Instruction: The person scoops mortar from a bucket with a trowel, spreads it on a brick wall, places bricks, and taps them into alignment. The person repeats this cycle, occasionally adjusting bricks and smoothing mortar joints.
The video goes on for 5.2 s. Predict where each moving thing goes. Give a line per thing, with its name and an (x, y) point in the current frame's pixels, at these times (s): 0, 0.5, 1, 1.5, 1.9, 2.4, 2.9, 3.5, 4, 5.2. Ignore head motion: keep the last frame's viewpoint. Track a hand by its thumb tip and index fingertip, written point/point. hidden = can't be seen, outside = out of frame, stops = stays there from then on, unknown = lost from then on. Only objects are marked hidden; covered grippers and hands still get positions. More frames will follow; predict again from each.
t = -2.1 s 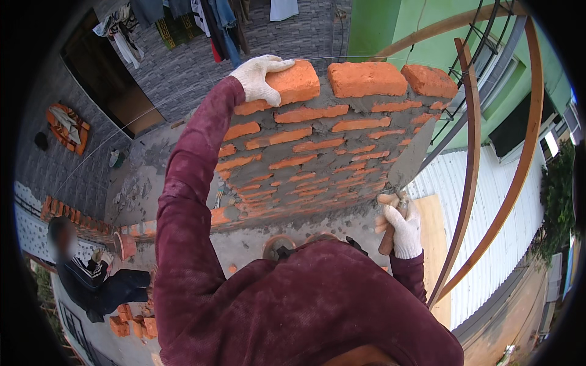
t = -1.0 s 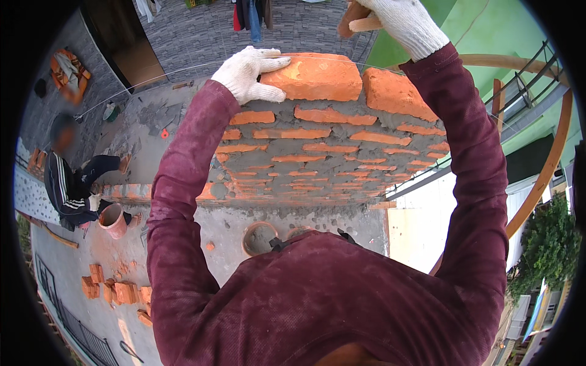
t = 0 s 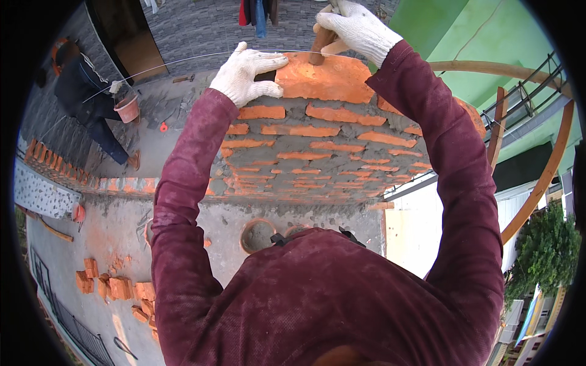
steel trowel with wooden handle: (323, 37) (339, 28) (365, 32) (361, 53) (352, 41) (350, 46) (349, 51) (315, 49) (316, 49) (341, 113)
left hand: (279, 96)/(281, 58) (282, 94)/(284, 50) (287, 100)/(294, 56) (286, 101)/(295, 56) (289, 98)/(293, 54) (289, 89)/(289, 58) (290, 91)/(288, 60) (273, 84)/(280, 61) (275, 83)/(282, 60) (286, 89)/(293, 70)
right hand: (319, 14)/(322, 21) outside/(351, 6) (377, 17)/(375, 18) (375, 24)/(373, 25) (373, 5)/(372, 9) outside (347, 5)/outside (323, 4)/outside (320, 10)/(318, 2) (366, 138)/(375, 142)

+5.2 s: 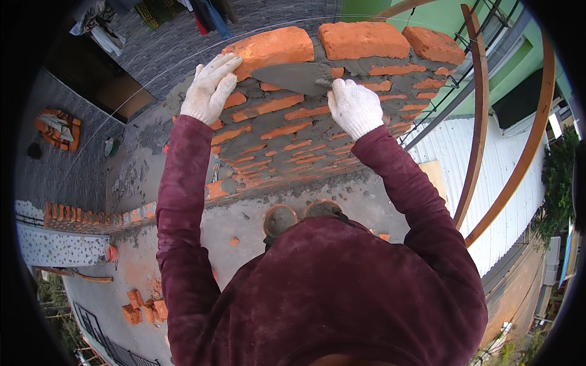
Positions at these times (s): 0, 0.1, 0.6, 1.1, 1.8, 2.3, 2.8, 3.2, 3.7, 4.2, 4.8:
steel trowel with wooden handle: (300, 79) (328, 74) (374, 102) (320, 186) (267, 264) (221, 289) (237, 339) (245, 337) (242, 332) (231, 333) outside
whole orange brick: (271, 49) (270, 50) (257, 64) (257, 64) hidden hidden hidden hidden hidden hidden hidden
broken orange brick piece: hidden hidden hidden hidden (217, 339) (217, 339) (217, 339) (217, 339) (217, 339) (221, 345) outside
left hand: (234, 77)/(238, 58) (232, 79)/(234, 60) (305, 242)/(299, 234) (376, 299)/(372, 296) (301, 341)/(297, 341) (253, 350)/(255, 347) (238, 346)/(240, 345) (216, 335)/(213, 340) (227, 341)/(213, 337) (225, 346)/(228, 344) outside
right hand: (334, 94)/(345, 95) (355, 91)/(365, 93) (385, 124)/(392, 123) (392, 189)/(389, 187) (281, 265)/(282, 262) (234, 294)/(234, 290) (242, 347)/(244, 345) (246, 347)/(249, 345) (240, 344)/(244, 341) (233, 345)/(234, 341) outside

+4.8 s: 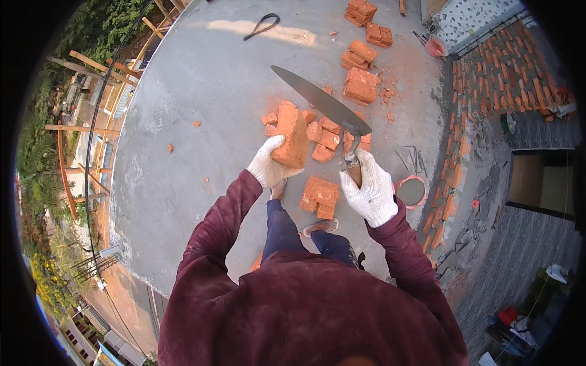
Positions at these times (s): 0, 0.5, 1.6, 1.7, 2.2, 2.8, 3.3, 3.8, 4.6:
steel trowel with wooden handle: (328, 108) (468, 17) (283, 69) (280, 13) outside (293, 74) (306, 51) (401, 26) (451, 44)
broken orange brick piece: (290, 135) (271, 119) (268, 103) (263, 103) (258, 103) (271, 102) (278, 106) (283, 106) (285, 112)
left hand: (279, 138)/(294, 136) (264, 119)/(275, 115) (260, 99)/(274, 98) (258, 100)/(271, 99) (256, 101)/(270, 98) (267, 102)/(277, 102) (270, 110)/(271, 101) (284, 124)/(278, 98) (286, 128)/(280, 100)
right hand: (343, 175)/(352, 153) (338, 127)/(360, 103) (311, 125)/(318, 106) (303, 98)/(315, 76) (300, 78)/(319, 56) (317, 140)/(323, 125) (321, 125)/(331, 104) (334, 113)/(351, 95) (338, 130)/(355, 111)

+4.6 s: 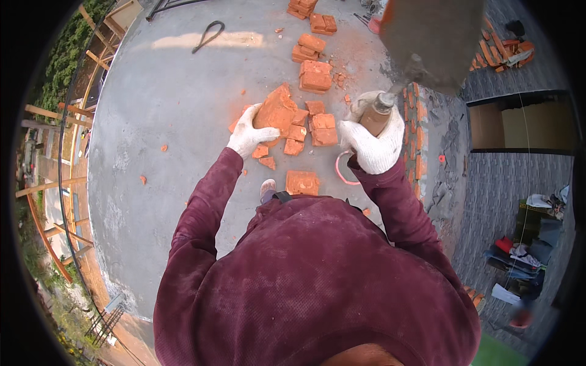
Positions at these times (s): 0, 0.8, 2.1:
steel trowel with wooden handle: (423, 50) (406, 63) (304, 115)
left hand: (280, 128)/(264, 103) (276, 135)/(264, 108) (263, 124)/(271, 105)
right hand: (343, 125)/(351, 107) (333, 137)/(339, 125) (318, 168)/(318, 154)

